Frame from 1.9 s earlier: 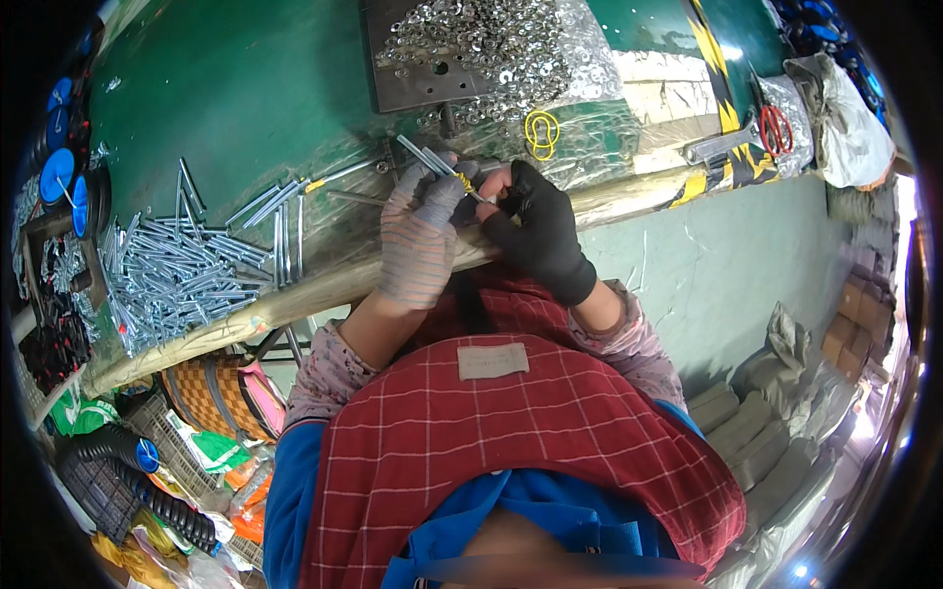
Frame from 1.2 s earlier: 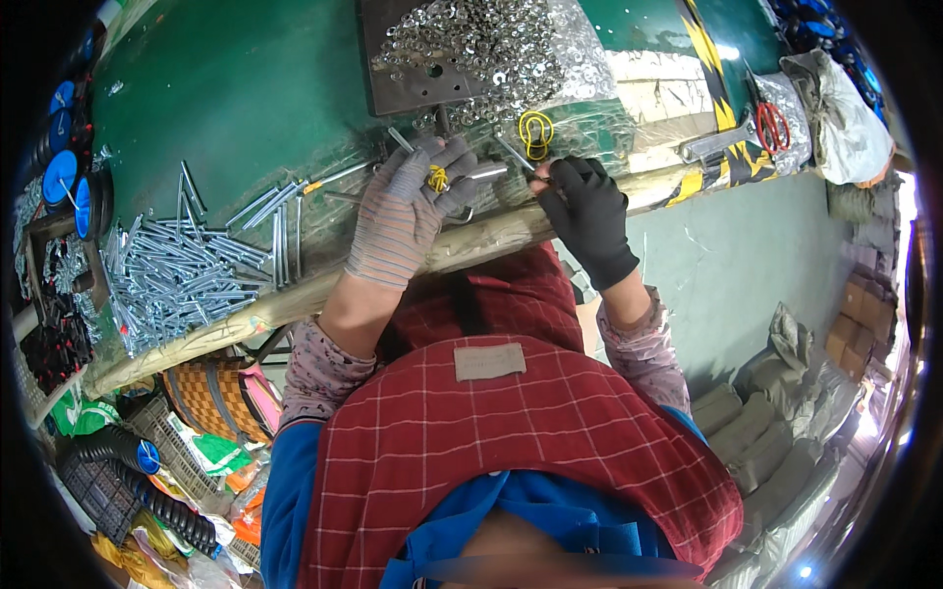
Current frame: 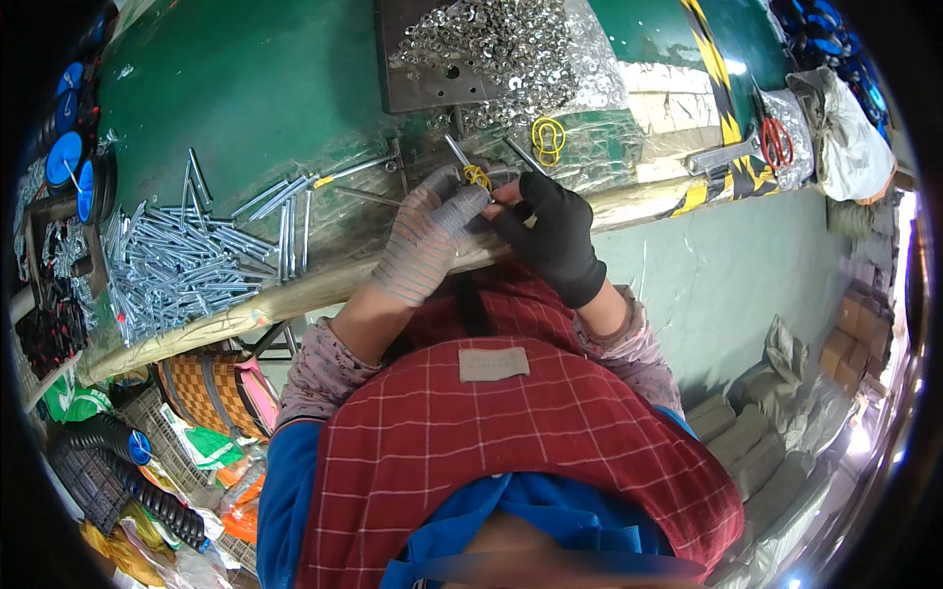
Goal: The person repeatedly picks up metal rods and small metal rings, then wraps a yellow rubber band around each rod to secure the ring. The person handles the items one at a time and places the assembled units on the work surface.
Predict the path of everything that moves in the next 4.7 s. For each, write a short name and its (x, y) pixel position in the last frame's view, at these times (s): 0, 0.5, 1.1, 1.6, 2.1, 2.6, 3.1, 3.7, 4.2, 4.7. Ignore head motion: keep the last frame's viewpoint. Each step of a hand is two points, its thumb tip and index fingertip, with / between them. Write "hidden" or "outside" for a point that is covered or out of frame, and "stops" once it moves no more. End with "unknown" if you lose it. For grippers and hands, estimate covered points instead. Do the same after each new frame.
silver metal rods: (466, 163) (402, 139) (431, 156) (419, 166) (423, 176) (431, 166) (474, 189) (486, 216) (482, 200) (459, 184)
silver metal rod: hidden (508, 202) (506, 179) (458, 202) hidden hidden hidden hidden hidden hidden
yellow rubber band: (477, 178) (423, 137) (448, 159) (456, 162) (476, 174) (568, 161) (518, 198) (532, 186) (518, 188) (508, 208)
left hand: (474, 192)/(476, 168) (430, 150)/(421, 129) (445, 174)/(439, 142) (436, 176)/(443, 151) (448, 184)/(450, 167) (435, 170)/(459, 169) (470, 189)/(485, 175) (486, 229)/(500, 196) (519, 236)/(513, 183) (488, 203)/(496, 207)
right hand: (488, 212)/(506, 203) (522, 235)/(542, 230) (513, 216)/(531, 209) (469, 215)/(483, 196) (500, 173)/(493, 162) (561, 166)/(568, 161) (499, 208)/(503, 197) (539, 189)/(530, 187) (521, 211)/(511, 200) (543, 206)/(524, 203)

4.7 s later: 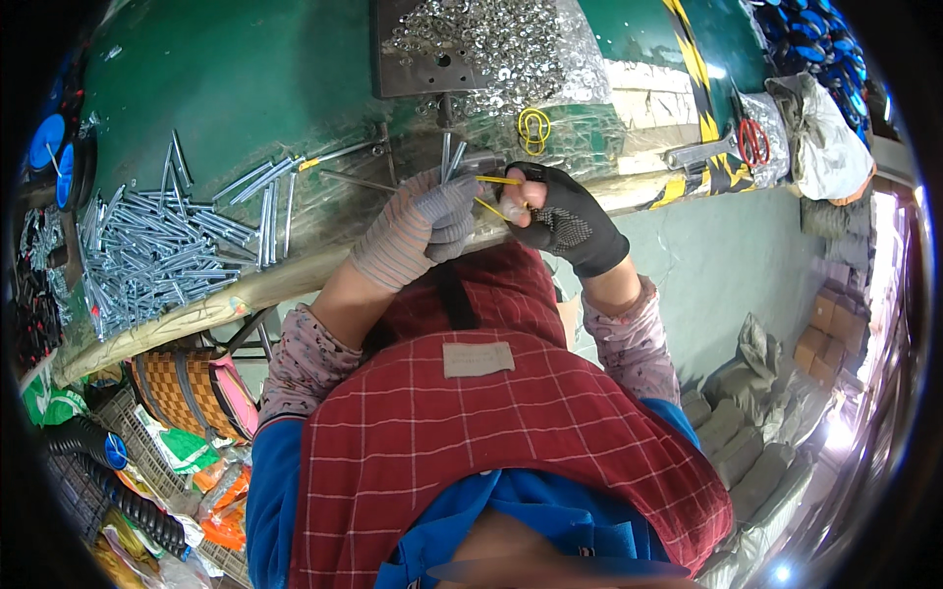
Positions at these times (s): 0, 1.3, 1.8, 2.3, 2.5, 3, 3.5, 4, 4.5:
silver metal rods: (448, 168) (476, 198) (466, 207) (471, 175) (476, 179) (461, 178) (473, 204) (472, 196) (471, 194)
yellow rubber band: (495, 193) (493, 215) (486, 205) (480, 185) (471, 190) (462, 199) (478, 197) (479, 188) (475, 187)
left hand: (477, 187)/(483, 191) (475, 210)/(486, 202) (438, 221)/(451, 195) (464, 195)/(468, 169) (469, 195)/(469, 164) (457, 179)/(474, 178) (482, 220)/(489, 187) (474, 220)/(480, 191) (470, 220)/(476, 188)
right hand: (530, 192)/(510, 189) (511, 211)/(496, 215) (499, 222)/(478, 195) (503, 169)/(492, 155) (482, 187)/(476, 170) (488, 174)/(481, 148) (483, 177)/(470, 165) (477, 161)/(471, 160) (472, 161)/(463, 150)

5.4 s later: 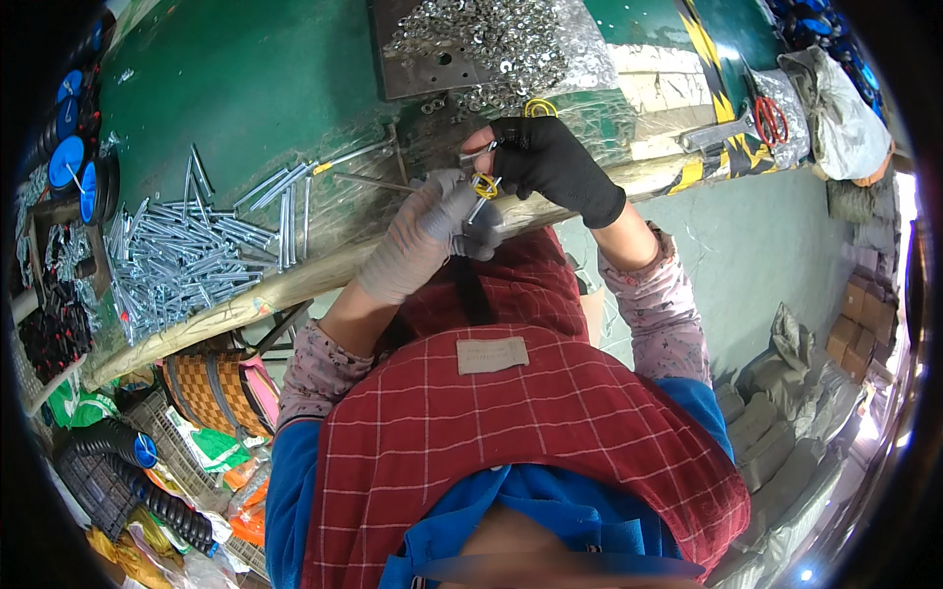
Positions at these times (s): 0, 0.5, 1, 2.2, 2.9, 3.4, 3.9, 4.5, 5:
silver metal rods: (480, 197) (468, 168) stops
yellow rubber band: (485, 186) (470, 178) (467, 172) (466, 175) (479, 167) (472, 166) stops
left hand: (472, 193)/(486, 189) (466, 180)/(472, 176) (466, 188)/(470, 161) (468, 194)/(456, 144) (471, 191)/(477, 155) (451, 179)/(465, 168) (462, 184)/(465, 172) (451, 178)/(455, 174) (456, 179)/(464, 173)
right hand: (479, 162)/(471, 152) (485, 147)/(481, 134) (490, 177)/(482, 163) (475, 196)/(481, 172) (502, 174)/(493, 161) (496, 166)/(492, 159) (496, 173)/(491, 164) (488, 178)/(484, 173) (488, 176)/(480, 174)

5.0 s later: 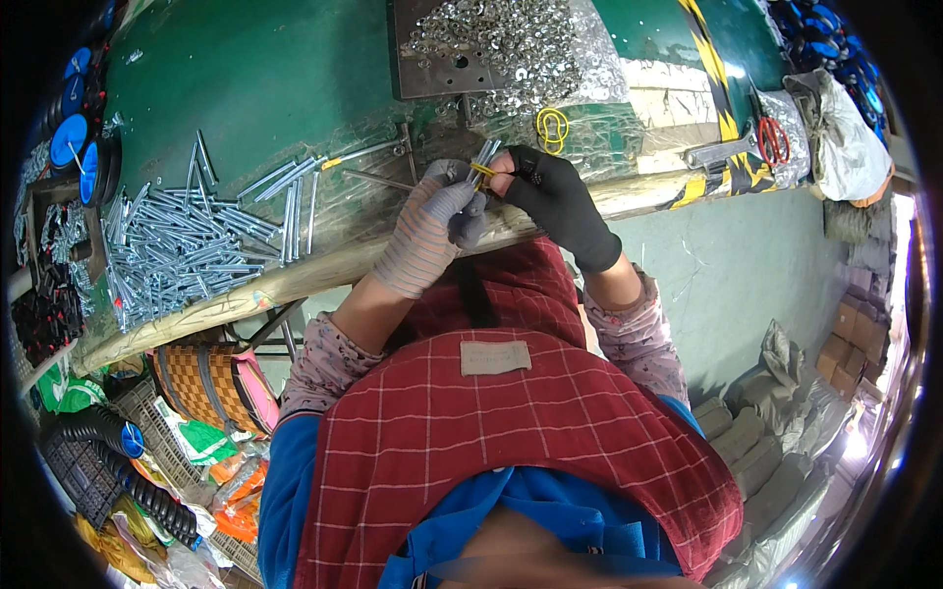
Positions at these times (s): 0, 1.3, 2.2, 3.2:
silver metal rods: (480, 168) (473, 167) (461, 161) (473, 161)
yellow rubber band: (482, 172) (473, 170) (457, 164) (473, 167)
right hand: (498, 181)/(491, 179) (486, 185)/(493, 173) (486, 180)/(482, 161) (485, 180)/(488, 162)

